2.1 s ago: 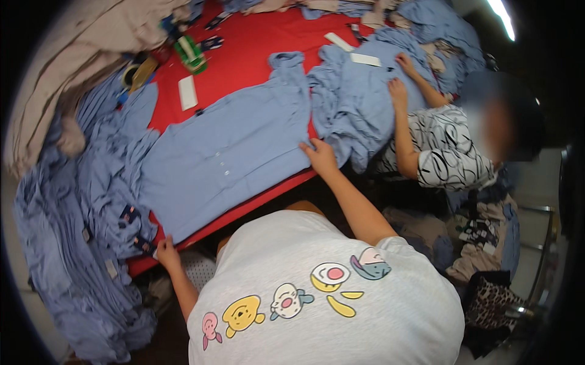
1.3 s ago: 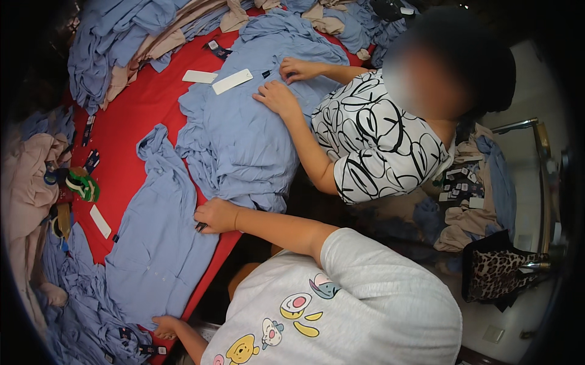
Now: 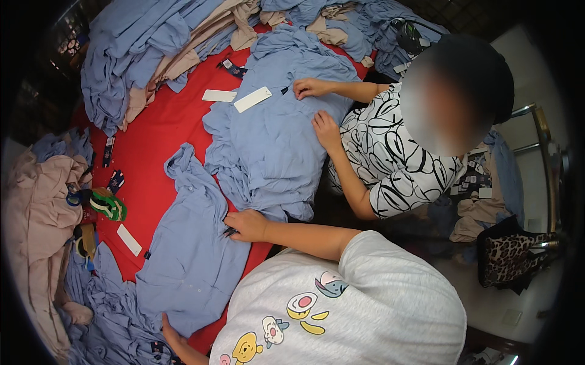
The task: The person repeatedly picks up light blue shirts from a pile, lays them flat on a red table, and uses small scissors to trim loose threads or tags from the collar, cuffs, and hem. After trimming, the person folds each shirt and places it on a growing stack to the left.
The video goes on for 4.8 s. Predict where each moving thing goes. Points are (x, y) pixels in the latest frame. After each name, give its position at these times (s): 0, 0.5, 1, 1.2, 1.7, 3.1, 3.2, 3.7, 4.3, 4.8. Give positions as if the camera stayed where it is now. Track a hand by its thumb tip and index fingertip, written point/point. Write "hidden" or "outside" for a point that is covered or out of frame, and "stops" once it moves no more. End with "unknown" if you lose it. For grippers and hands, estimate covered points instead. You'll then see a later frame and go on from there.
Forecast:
light blue buttoned shirt: (192, 255) (165, 278) (143, 204) (163, 199) (154, 214) outside stops
light blue buttoned shirt: hidden hidden hidden hidden hidden hidden hidden (138, 355) outside (215, 325)
small black thread scissors: (229, 232) (226, 178) (251, 81) (264, 79) hidden hidden hidden hidden hidden hidden
left hand: (162, 312)/(170, 311) (110, 328)/(118, 313) (128, 262)/(111, 253) (136, 259)/(118, 247) (144, 299)/(115, 281) outside outside unknown
right hand: (228, 237)/(231, 226) (216, 194)/(217, 191) (235, 80)/(225, 82) (249, 78)/(237, 82) (238, 55)/(225, 64) (94, 317)/(89, 314) (109, 288)/(106, 283) (215, 264)/(213, 260) (217, 259)/(212, 259) (182, 290)/(158, 280)

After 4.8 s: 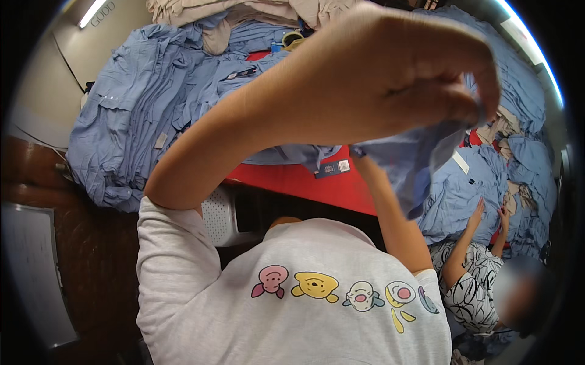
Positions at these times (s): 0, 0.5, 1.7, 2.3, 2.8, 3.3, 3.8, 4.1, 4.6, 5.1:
light blue buttoned shirt: (402, 160) (321, 117) (361, 117) (294, 144) (296, 139) (324, 151) (310, 243) (296, 205) (294, 142) (294, 141)
crumpled light blue shirt: hidden (237, 137) (197, 113) (203, 111) stops
left hand: (478, 122)/(492, 105) (300, 179)/(292, 161) (174, 120)/(169, 115) (253, 162)/(252, 163) (284, 159)/(289, 150) (309, 196)/(308, 172) (122, 262)/(126, 255) (128, 158)/(130, 155) (221, 145)/(220, 143) (238, 163)/(233, 164)
right hand: (332, 138)/(338, 114) (407, 99)/(390, 96) (460, 72)/(446, 61) (350, 156)/(352, 153) (288, 148)/(274, 147) (366, 103)/(355, 76) (478, 262)/(477, 251) (468, 199)/(466, 171) (383, 164)/(386, 159) (341, 178)/(348, 187)

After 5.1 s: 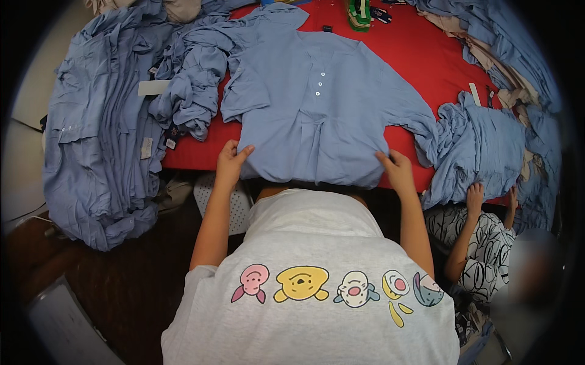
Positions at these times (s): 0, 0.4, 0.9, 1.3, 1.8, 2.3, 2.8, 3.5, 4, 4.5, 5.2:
light blue buttoned shirt: (317, 109) (324, 133) (318, 134) stops
small black thread scissors: hidden hidden hidden (370, 112) (348, 100) (345, 103) (339, 89) (337, 130) (331, 128) (332, 128) hidden
left hand: (252, 147)/(246, 148) (253, 175)/(244, 172) (234, 126)/(226, 102) (263, 129)/(260, 112) (322, 161)/(327, 145) (322, 161)/(328, 146) (322, 161)/(327, 146) (319, 140)/(319, 103) (321, 166)/(320, 107) unknown
right hand: (378, 154)/(385, 163) (410, 172)/(411, 169) (368, 131)/(363, 112) (371, 122)/(369, 107) (342, 107)/(345, 102) (346, 111)/(347, 104) (331, 99)/(337, 94) (338, 133)/(336, 126) (327, 133)/(328, 124) (327, 136)/(329, 126) (413, 124)/(410, 118)

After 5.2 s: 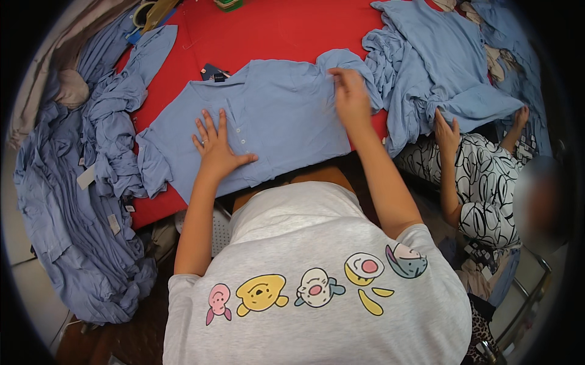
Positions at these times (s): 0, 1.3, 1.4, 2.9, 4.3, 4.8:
light blue buttoned shirt: (251, 128) (260, 129) (260, 130) (256, 135) (237, 155) (235, 144)
small black thread scissors: hidden hidden hidden (425, 93) (333, 163) (344, 155)
left hand: (255, 158)/(221, 112) (315, 131)/(283, 73) (315, 131)/(282, 73) (371, 114)/(364, 100) (330, 183)/(325, 170) (306, 148)/(312, 138)
right hand: (338, 79)/(333, 73) (418, 69)/(414, 51) (430, 80)/(427, 65) (413, 97)/(401, 85) (327, 173)/(311, 162) (336, 168)/(337, 152)

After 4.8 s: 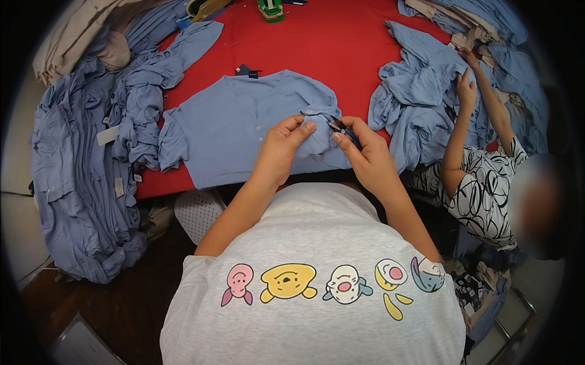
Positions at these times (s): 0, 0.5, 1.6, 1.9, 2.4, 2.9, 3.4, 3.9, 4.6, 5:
light blue buttoned shirt: (251, 128) (259, 127) (260, 128) (258, 129) (248, 128) (252, 126) (242, 126) (219, 129) (273, 120) (263, 119)
small black thread scissors: (343, 130) (345, 121) (352, 128) (345, 130) (327, 120) hidden hidden hidden (360, 118) (301, 96)
left hand: (313, 123)/(318, 120) (332, 127)/(338, 126) (333, 130)/(343, 124) (329, 134)/(339, 127) (307, 140)/(313, 138) (194, 141)/(192, 137) (154, 137)/(160, 129) (96, 155)/(102, 141) (239, 141)/(240, 139) (259, 109)/(260, 96)
right hand: (336, 138)/(338, 129) (345, 128)/(345, 132) (353, 134)/(351, 137) (345, 136)/(345, 137) (307, 135)/(315, 132) (413, 30)/(406, 25) (240, 124)/(222, 117) (244, 111)/(232, 99) (348, 117)/(347, 117) (285, 101)/(283, 104)

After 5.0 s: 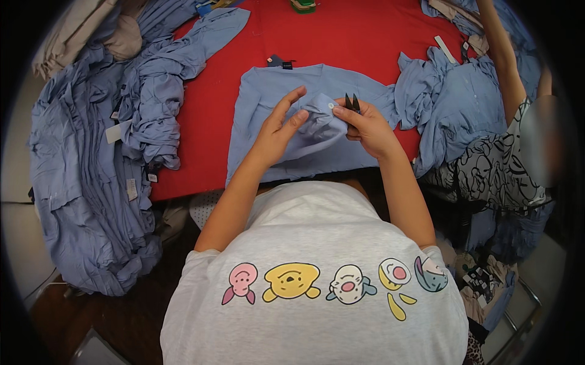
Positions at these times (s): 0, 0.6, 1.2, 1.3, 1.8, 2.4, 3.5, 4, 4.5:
light blue buttoned shirt: (306, 123) (298, 129) (300, 132) (299, 132) (299, 134) (297, 136) (294, 127) (297, 126) (295, 99)
small black thread scissors: (353, 104) (349, 108) (337, 119) (336, 119) (337, 114) (322, 120) (401, 139) (411, 113) (378, 46)
left hand: (309, 114)/(307, 97) (312, 120)/(310, 117) (306, 115)/(296, 117) (305, 115)/(295, 118) (302, 117)/(293, 120) (306, 125)/(300, 120) (201, 164)/(202, 163) (191, 133)/(195, 140) (245, 71)/(241, 57)
right hand: (336, 107)/(332, 110) (330, 107)/(330, 103) (327, 125)/(332, 116) (327, 123)/(331, 115) (324, 119)/(327, 111) (317, 124)/(320, 116) (389, 131)/(389, 135) (404, 105)/(404, 113) (371, 42)/(369, 37)

